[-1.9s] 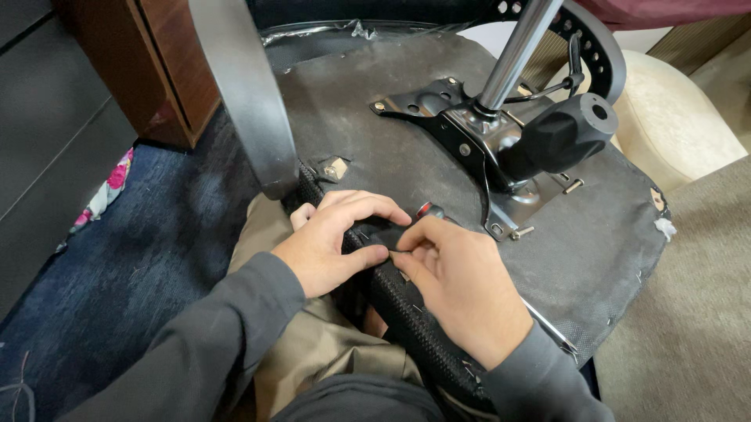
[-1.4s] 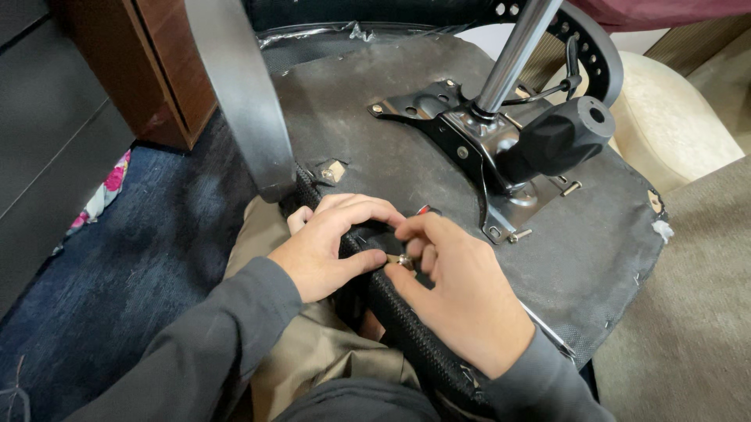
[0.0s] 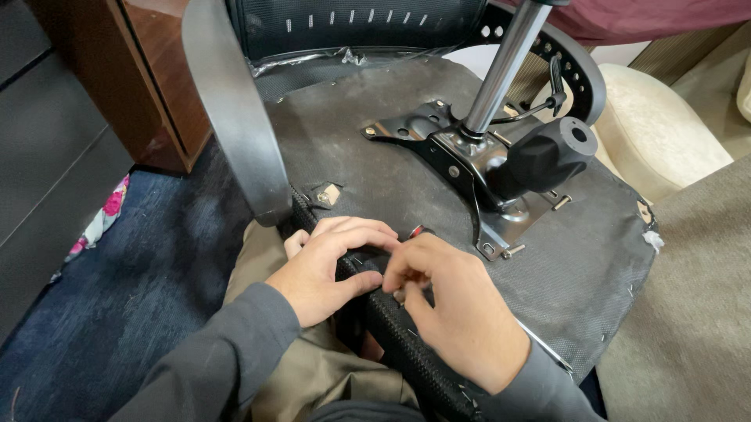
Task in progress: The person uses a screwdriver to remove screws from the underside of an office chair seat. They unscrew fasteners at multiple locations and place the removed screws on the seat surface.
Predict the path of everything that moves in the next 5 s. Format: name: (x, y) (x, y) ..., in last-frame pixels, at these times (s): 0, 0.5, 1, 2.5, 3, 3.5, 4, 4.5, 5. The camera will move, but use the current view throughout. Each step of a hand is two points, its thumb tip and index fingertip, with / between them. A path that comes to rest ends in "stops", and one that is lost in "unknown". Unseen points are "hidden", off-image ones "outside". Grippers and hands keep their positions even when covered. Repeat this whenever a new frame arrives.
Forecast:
silver screw: (399, 290) (401, 278) (400, 280) (400, 279) (401, 278) stops
left hand: (376, 287)/(391, 252) (375, 289)/(392, 249) (375, 290)/(394, 250) (375, 289)/(393, 249) (375, 287)/(392, 248) (394, 289)/(395, 278) (391, 288)/(396, 276) (390, 291)/(390, 276) (393, 294)/(386, 278)
right hand: (398, 284)/(385, 278) (398, 290)/(406, 278) (396, 295)/(399, 261) (392, 294)/(402, 271) (394, 284)/(388, 251) (430, 264)/(426, 241) (415, 280)/(416, 257) (396, 292)/(397, 261) (403, 291)/(396, 254)

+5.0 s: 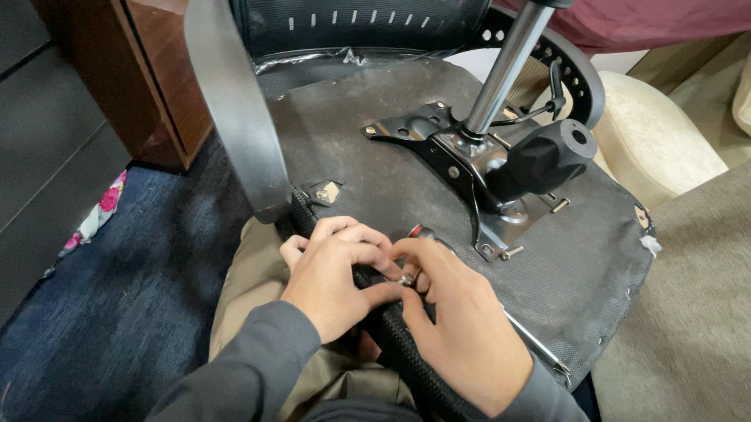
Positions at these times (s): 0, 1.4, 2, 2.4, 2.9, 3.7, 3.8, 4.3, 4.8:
red and black screwdriver: (427, 237) (427, 237) (459, 255) (469, 246) (467, 243) (474, 238) (472, 235) (458, 224) (449, 216)
black office chair: (425, 196) (425, 196) (425, 196) (439, 193) (434, 189) (434, 183) (433, 182) (429, 184) (428, 192)
silver screw: (406, 279) (511, 250) hidden hidden hidden hidden hidden hidden hidden
left hand: (395, 298)/(387, 282) (356, 256)/(360, 252) (297, 196)/(252, 170) (318, 203)/(299, 199) (329, 207)/(315, 204) (391, 255)/(376, 279) (393, 258)/(374, 281) (404, 276)/(360, 303) (406, 291)/(379, 298)
right hand: (406, 295)/(399, 258) (504, 269)/(515, 240) (451, 279)/(457, 241) (463, 266)/(464, 231) (471, 264)/(466, 229) (479, 257)/(472, 221) (478, 253)/(471, 218) (475, 249)/(469, 216) (477, 246)/(467, 209)

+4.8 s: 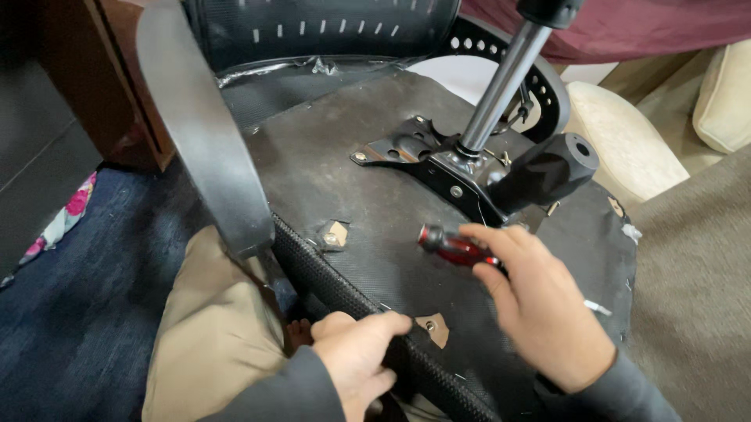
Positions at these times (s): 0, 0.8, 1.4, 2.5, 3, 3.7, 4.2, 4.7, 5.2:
red and black screwdriver: (467, 252) (447, 171) (427, 181) (430, 196) (431, 193) (436, 183) (433, 185) (422, 178) (429, 187)
black office chair: (425, 213) (399, 224) stops
silver screw: (331, 239) (331, 239) (331, 239) (334, 264) (334, 265) (333, 262) stops
left hand: (405, 316)/(373, 320) (328, 282)/(325, 253) (327, 283)/(327, 258) (326, 284)/(330, 255) (328, 281)/(332, 253) (328, 281)/(331, 259) (332, 277)/(332, 250) (327, 290)/(327, 246) (325, 289)/(318, 229)
right hand: (481, 271)/(470, 233) (439, 175)/(444, 140) (402, 204)/(418, 164) (391, 228)/(404, 197) (384, 213)/(403, 183) (406, 212)/(421, 161) (395, 209)/(413, 178) (396, 214)/(408, 163) (402, 210)/(414, 179)

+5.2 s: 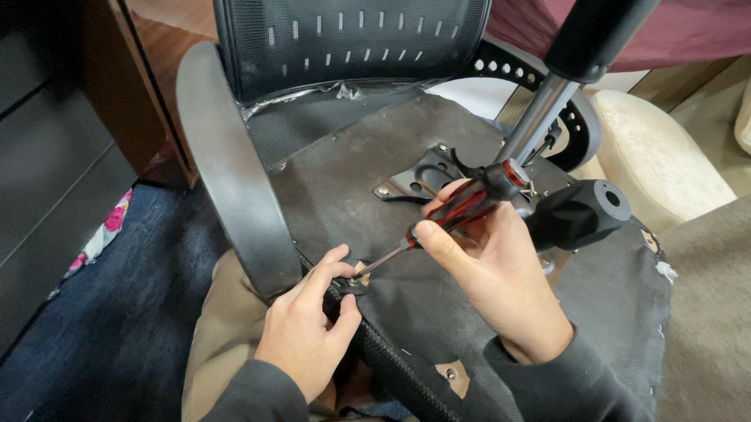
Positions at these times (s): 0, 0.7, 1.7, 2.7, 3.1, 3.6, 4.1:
red and black screwdriver: (453, 211) (456, 214) (447, 196) (445, 200) (460, 208) stops
left hand: (351, 303)/(346, 244) (352, 301)/(356, 264) (352, 296)/(353, 267) (352, 295)/(354, 269) (350, 295)/(351, 251) (349, 295)/(352, 259) (350, 295)/(354, 260)
right hand: (426, 233)/(438, 203) (419, 237)/(436, 207) (407, 225)/(422, 194) (417, 227)/(433, 191) (438, 227)/(455, 193) stops

